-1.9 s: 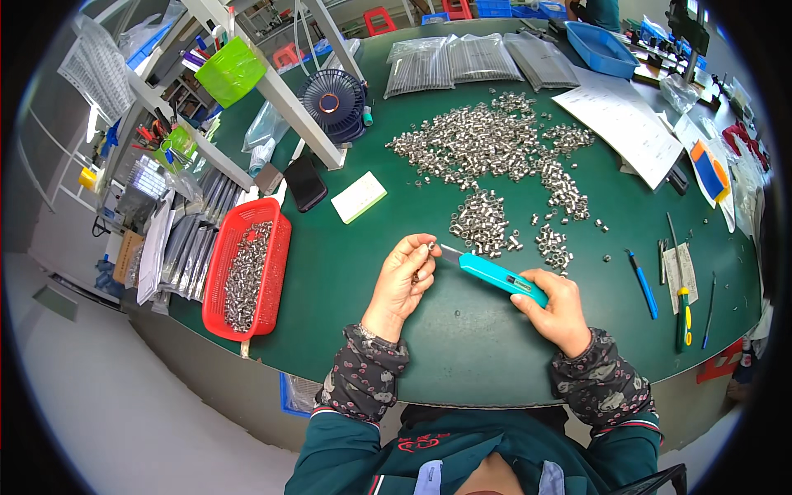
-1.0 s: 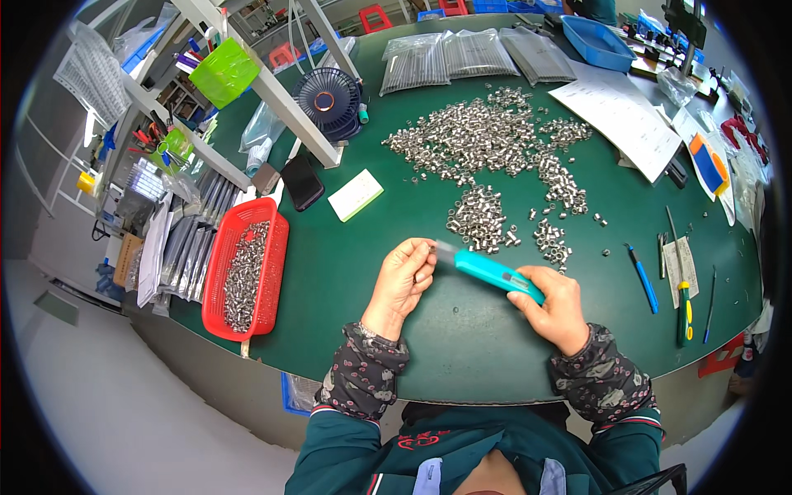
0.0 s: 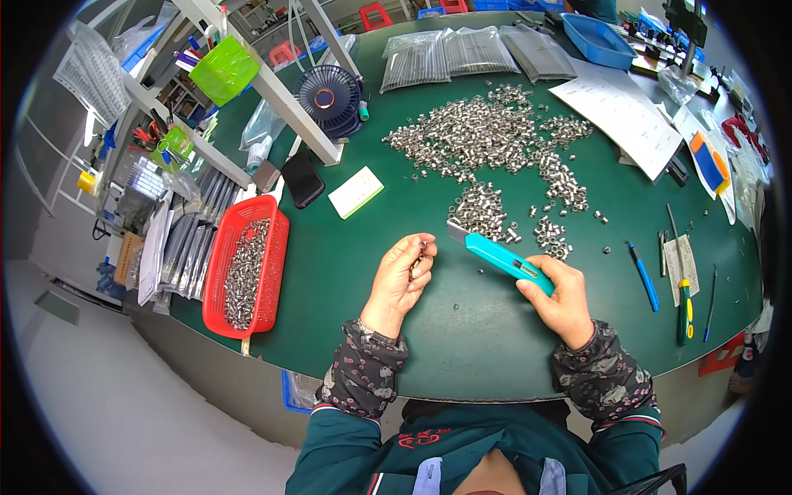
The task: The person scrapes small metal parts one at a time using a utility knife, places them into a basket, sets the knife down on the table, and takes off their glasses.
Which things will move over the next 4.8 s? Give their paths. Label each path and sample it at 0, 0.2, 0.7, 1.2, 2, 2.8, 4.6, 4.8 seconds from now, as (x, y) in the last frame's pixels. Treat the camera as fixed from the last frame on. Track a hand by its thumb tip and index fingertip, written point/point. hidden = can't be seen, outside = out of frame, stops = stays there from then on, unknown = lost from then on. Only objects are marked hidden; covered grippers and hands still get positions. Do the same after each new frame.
handful of small metal parts: (418, 254) (415, 258) (446, 248) (436, 241) (434, 244) (423, 252) (425, 250) (430, 248)
left hand: (415, 239)/(430, 240) (405, 235)/(425, 241) (464, 248)/(459, 241) (451, 237)/(448, 242) (451, 238)/(454, 244) (425, 233)/(438, 229) stops

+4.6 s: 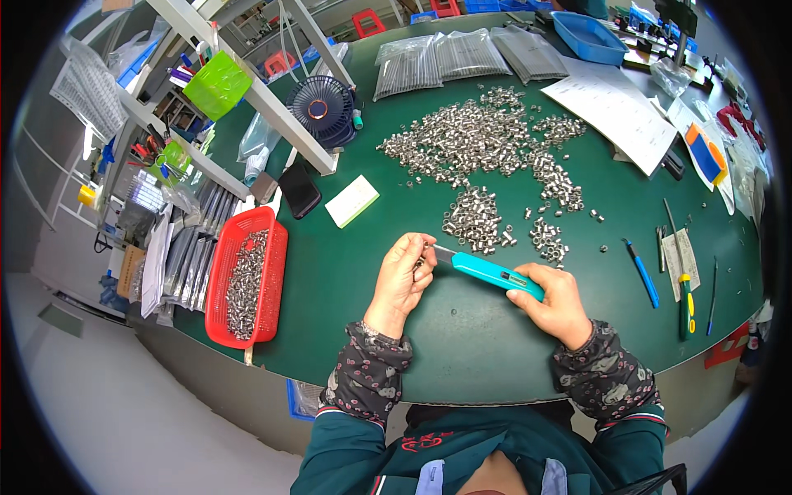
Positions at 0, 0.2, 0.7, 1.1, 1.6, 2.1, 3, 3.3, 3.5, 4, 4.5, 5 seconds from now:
teal utility knife: (493, 273) (490, 275) (492, 273) (496, 267) (494, 270) (491, 273) (718, 176) (690, 170) (656, 160) (504, 253) (495, 274) (494, 275)
left hand: (415, 237)/(429, 239) (420, 239)/(430, 240) (425, 244)/(430, 243) (418, 237)/(429, 235) (412, 236)/(426, 239) (414, 235)/(429, 241) (565, 277)/(558, 271) (594, 291)/(593, 273) (588, 268)/(582, 265) (407, 236)/(416, 233) (418, 243)/(425, 241) (427, 247)/(434, 250)
right hand: (511, 296)/(516, 278) (510, 297)/(515, 279) (511, 298)/(516, 281) (515, 290)/(520, 273) (514, 291)/(519, 276) (511, 296)/(516, 280) (701, 215)/(695, 206) (684, 211)/(681, 204) (654, 204)/(652, 197) (525, 276)/(530, 257) (514, 295)/(515, 270) (516, 295)/(515, 271)

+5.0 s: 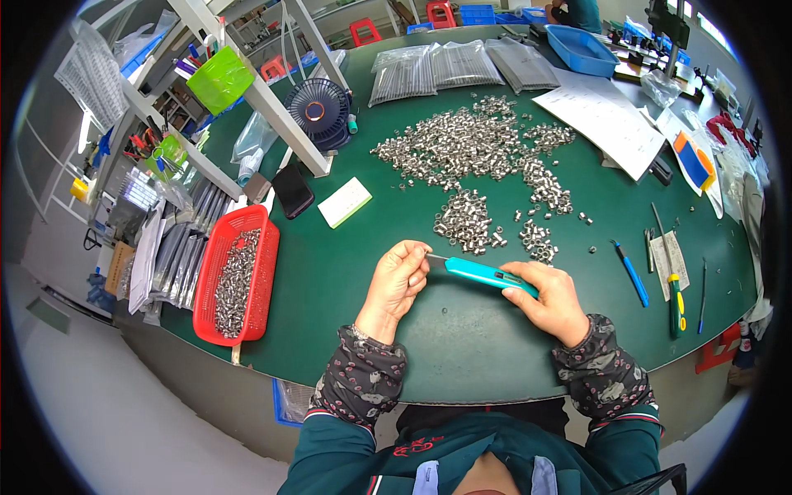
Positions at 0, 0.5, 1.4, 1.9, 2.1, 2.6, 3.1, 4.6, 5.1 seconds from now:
teal utility knife: (485, 275) (489, 264) (492, 269) (487, 275) (496, 263) (491, 269) (488, 274) (507, 246) (508, 249)
handful of small metal parts: (423, 257) (417, 263) (418, 254) (422, 258) (417, 259) (411, 265) (416, 263) (402, 260) (424, 229)
left hand: (419, 248)/(426, 251) (413, 242)/(425, 257) (411, 243)/(420, 241) (418, 246)/(429, 248) (414, 243)/(424, 248) (410, 244)/(420, 244) (409, 242)/(424, 247) (403, 231)/(407, 237) (431, 234)/(424, 226)
right hand: (507, 295)/(506, 271) (513, 289)/(514, 262) (512, 291)/(516, 266) (508, 296)/(510, 272) (515, 288)/(520, 262) (511, 292)/(514, 266) (509, 296)/(510, 271) (527, 274)/(535, 247) (524, 276)/(533, 250)

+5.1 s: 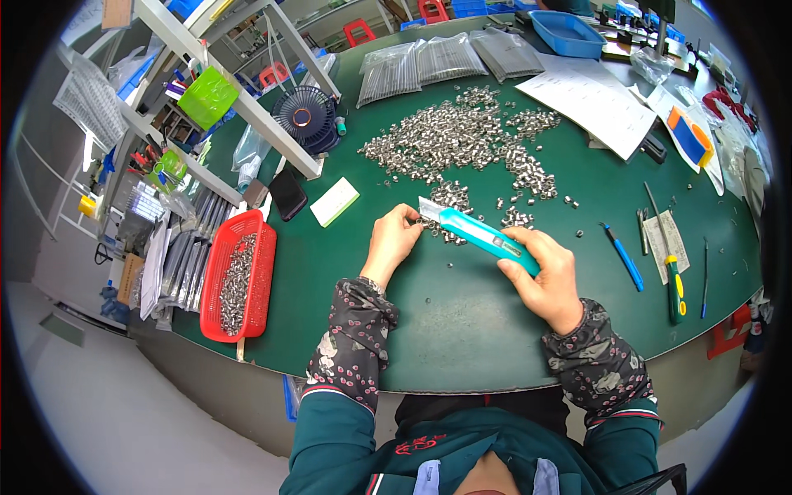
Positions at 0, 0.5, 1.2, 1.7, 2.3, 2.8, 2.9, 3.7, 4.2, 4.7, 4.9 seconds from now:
teal utility knife: (484, 236) (475, 249) (468, 263) (468, 263) (468, 261) (466, 264) (466, 265) (467, 266) (476, 259) stops
handful of small metal parts: (412, 223) (390, 254) (404, 247) (405, 248) (407, 250) (405, 255) (405, 256) (410, 272) (399, 247) (405, 247) (406, 248)
left hand: (419, 227)/(412, 220) (391, 234)/(396, 228) (398, 238)/(409, 237) (398, 238)/(409, 241) (400, 237)/(411, 245) (399, 235)/(407, 252) (400, 236)/(405, 255) (416, 256)/(406, 275) (394, 239)/(404, 239) (402, 245)/(406, 238) (403, 247)/(408, 241)
right hand: (503, 262)/(510, 235) (495, 274)/(498, 247) (488, 284)/(489, 265) (490, 280)/(490, 257) (492, 279)/(494, 255) (493, 281)/(493, 256) (493, 282)/(493, 256) (507, 275)/(500, 250) (500, 278)/(500, 252) (495, 280)/(493, 260) (496, 280)/(493, 260)

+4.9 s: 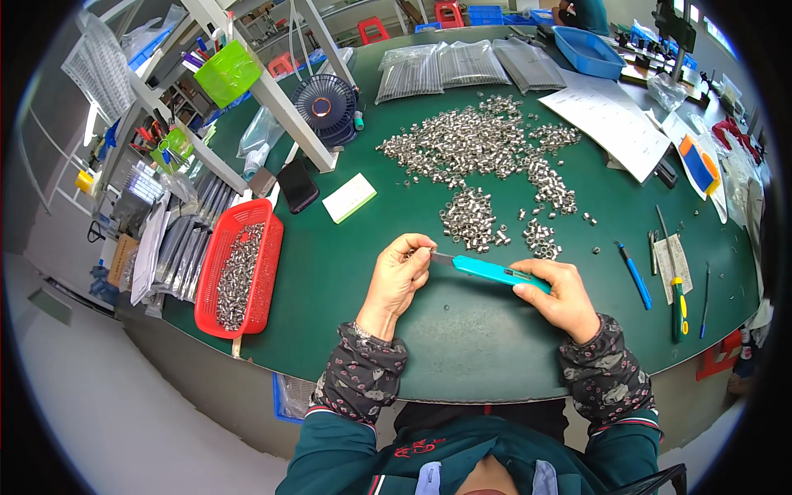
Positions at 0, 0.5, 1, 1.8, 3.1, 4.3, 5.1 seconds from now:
teal utility knife: (495, 272) (495, 268) (500, 255) (491, 273) (496, 263) (487, 275) (508, 246)
left hand: (424, 251)/(429, 245) (424, 249)/(432, 247) (422, 246)/(430, 245) (410, 237)/(419, 236) (417, 239)/(432, 244) (420, 239)/(430, 257) (432, 228)/(432, 232)
right hand: (517, 290)/(514, 270) (519, 287)/(521, 264) (525, 279)/(529, 253) (513, 293)/(515, 269) (518, 286)/(523, 262) (513, 296)/(516, 270) (530, 272)/(539, 248)

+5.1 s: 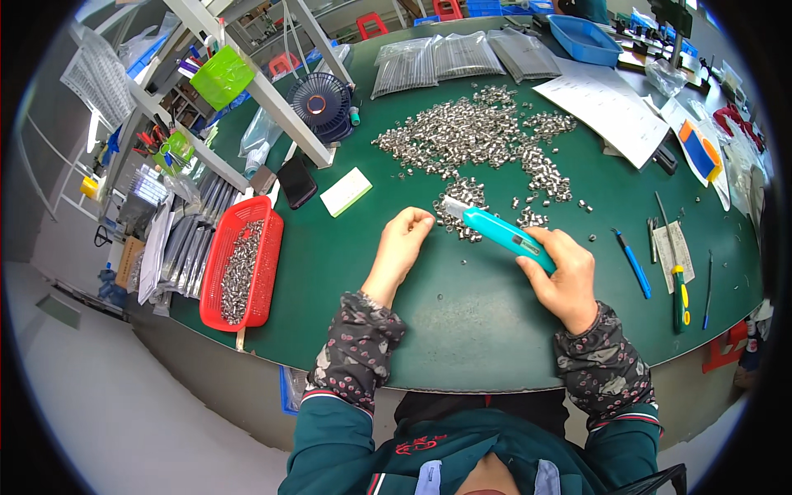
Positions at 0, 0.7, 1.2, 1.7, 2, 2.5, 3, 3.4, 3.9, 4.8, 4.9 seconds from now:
teal utility knife: (502, 234) (502, 243) (489, 258) (487, 259) (487, 260) (488, 260) (487, 261) (484, 264) (491, 245) (508, 230) (508, 228)
left hand: (429, 218)/(430, 222) (421, 226)/(419, 227) (408, 229)/(417, 226) (410, 230)/(422, 224) (410, 231)/(422, 228) (405, 227)/(418, 225) (405, 228)/(420, 230) (414, 231)/(427, 236) (408, 228)/(422, 242) (435, 205)/(436, 198) (432, 208)/(432, 200)
right hand: (526, 259)/(534, 235) (520, 267)/(526, 243) (509, 281)/(512, 257) (508, 281)/(511, 257) (508, 282)/(511, 257) (508, 282)/(511, 257) (507, 283)/(510, 260) (505, 285)/(508, 261) (514, 272)/(517, 246) (527, 258)/(535, 232) (526, 258)/(534, 233)

